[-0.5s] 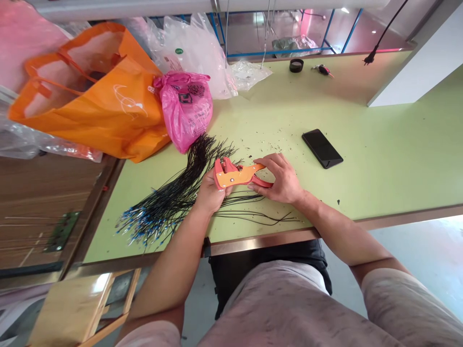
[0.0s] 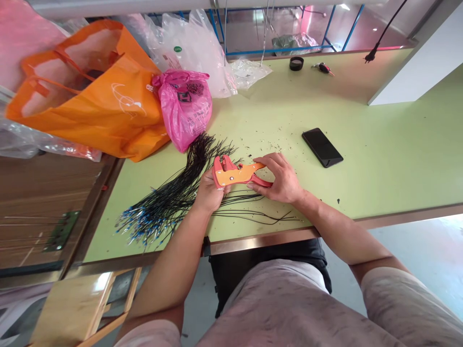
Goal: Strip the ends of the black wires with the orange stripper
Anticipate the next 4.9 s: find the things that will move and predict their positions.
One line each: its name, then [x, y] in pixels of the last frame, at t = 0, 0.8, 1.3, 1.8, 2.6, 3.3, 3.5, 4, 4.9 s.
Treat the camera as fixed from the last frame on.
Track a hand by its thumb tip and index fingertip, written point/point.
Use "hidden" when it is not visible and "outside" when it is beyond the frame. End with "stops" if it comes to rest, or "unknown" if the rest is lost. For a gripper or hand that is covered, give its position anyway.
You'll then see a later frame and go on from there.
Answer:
orange wire stripper: [239, 174] [238, 179] [240, 179] [238, 179] [238, 184] [238, 180] [238, 180] [236, 179] [240, 186]
left hand: [236, 173]/[227, 177] [235, 179]/[228, 177] [235, 173]/[231, 174] [241, 178]/[232, 176] [233, 169]/[232, 172] [234, 176]/[230, 175] [231, 173]/[227, 175] [242, 183]/[230, 175] [234, 171]/[230, 160]
right hand: [247, 186]/[252, 162] [248, 181]/[257, 174] [252, 180]/[254, 166] [250, 184]/[252, 167] [248, 183]/[253, 170] [251, 185]/[252, 170] [251, 185]/[252, 170] [248, 181]/[257, 178] [253, 196]/[250, 184]

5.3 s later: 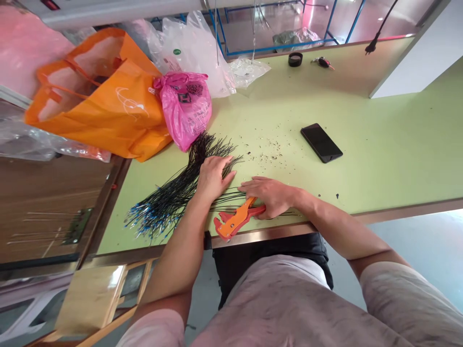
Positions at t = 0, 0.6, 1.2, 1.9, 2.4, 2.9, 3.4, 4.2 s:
orange wire stripper: [238, 219] [242, 189] [265, 136] [268, 134] [284, 123] [282, 128] [283, 126] [278, 126]
thin black wire: hidden hidden [253, 190] [246, 177] [248, 176] [249, 179] [249, 177] [245, 172]
left hand: [233, 171]/[232, 157] [220, 163]/[216, 151] [251, 191]/[252, 193] [249, 176]/[250, 176] [250, 176]/[250, 177] [251, 178]/[252, 179] [250, 177]/[251, 176] [246, 173]/[245, 171]
right hand: [256, 217]/[240, 201] [260, 199]/[250, 185] [264, 159]/[267, 152] [265, 155]/[267, 149] [290, 125]/[270, 135] [285, 128]/[275, 137] [288, 127]/[281, 137] [281, 131]/[272, 142]

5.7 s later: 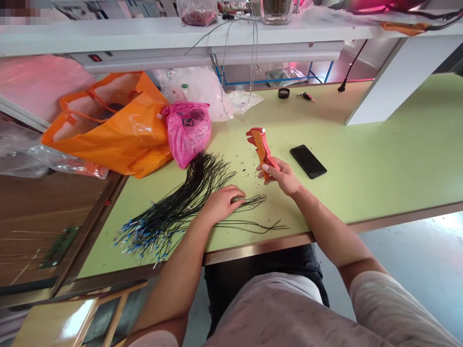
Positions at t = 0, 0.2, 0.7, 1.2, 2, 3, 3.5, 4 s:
orange wire stripper: [262, 150] [262, 152] [257, 154] [235, 184] [235, 184] stops
thin black wire: [239, 200] [240, 198] [234, 180] hidden hidden hidden hidden hidden
left hand: [244, 199]/[244, 199] [242, 196]/[242, 199] [234, 183]/[235, 174] [233, 178]/[236, 176] [229, 182]/[232, 179] [231, 187]/[232, 183] stops
right hand: [262, 165]/[260, 166] [262, 165]/[260, 166] [260, 167]/[254, 165] [246, 194]/[245, 174] [244, 192]/[246, 172] [241, 195]/[248, 173] [242, 190]/[252, 179] [242, 191]/[251, 178]

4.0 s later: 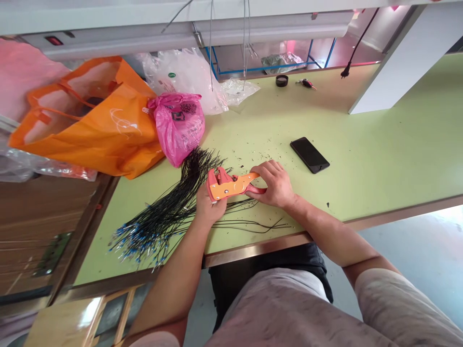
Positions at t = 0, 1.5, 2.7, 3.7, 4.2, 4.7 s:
orange wire stripper: [234, 186] [233, 185] [232, 188] [232, 184] [233, 181] [263, 149]
right hand: [240, 189]/[249, 175] [242, 188]/[248, 172] [241, 190]/[248, 175] [239, 190]/[247, 174] [240, 187]/[252, 181] [255, 166]/[263, 160]

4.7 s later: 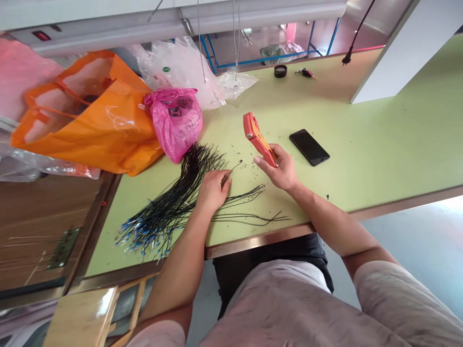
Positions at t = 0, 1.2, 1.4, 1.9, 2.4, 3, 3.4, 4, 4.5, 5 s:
orange wire stripper: [260, 142] [266, 133] [266, 133] [267, 134] [264, 135] [235, 222] [247, 156] [257, 142] [255, 143] [245, 158]
thin black wire: [227, 174] [228, 192] [226, 193] [226, 192] [224, 178] hidden hidden hidden hidden hidden
thin black wire: hidden hidden hidden hidden hidden hidden hidden [220, 198] [216, 194] [229, 184]
left hand: [229, 179]/[231, 172] [236, 194]/[236, 191] [233, 194]/[232, 196] [231, 194]/[230, 196] [223, 184]/[223, 183] [206, 175]/[208, 174] [225, 181]/[227, 180] [217, 199]/[217, 199] [213, 196]/[215, 197] [226, 188]/[228, 186]
right hand: [252, 159]/[261, 153] [258, 152]/[266, 150] [257, 151]/[266, 150] [258, 150]/[266, 149] [255, 154]/[264, 152] [248, 225]/[235, 205] [251, 177]/[251, 168] [255, 161]/[258, 156] [252, 165]/[257, 161] [247, 178]/[253, 172]

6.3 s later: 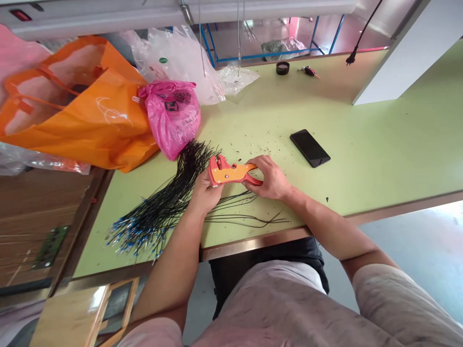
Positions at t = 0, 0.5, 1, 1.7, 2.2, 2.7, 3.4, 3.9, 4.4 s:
orange wire stripper: [234, 173] [231, 176] [229, 178] [229, 180] [230, 176] [229, 177] [275, 127] stops
right hand: [243, 182]/[244, 167] [242, 183]/[244, 168] [239, 184]/[244, 170] [241, 182]/[244, 168] [240, 184]/[244, 168] [236, 184]/[249, 177] [263, 142]/[269, 147] stops

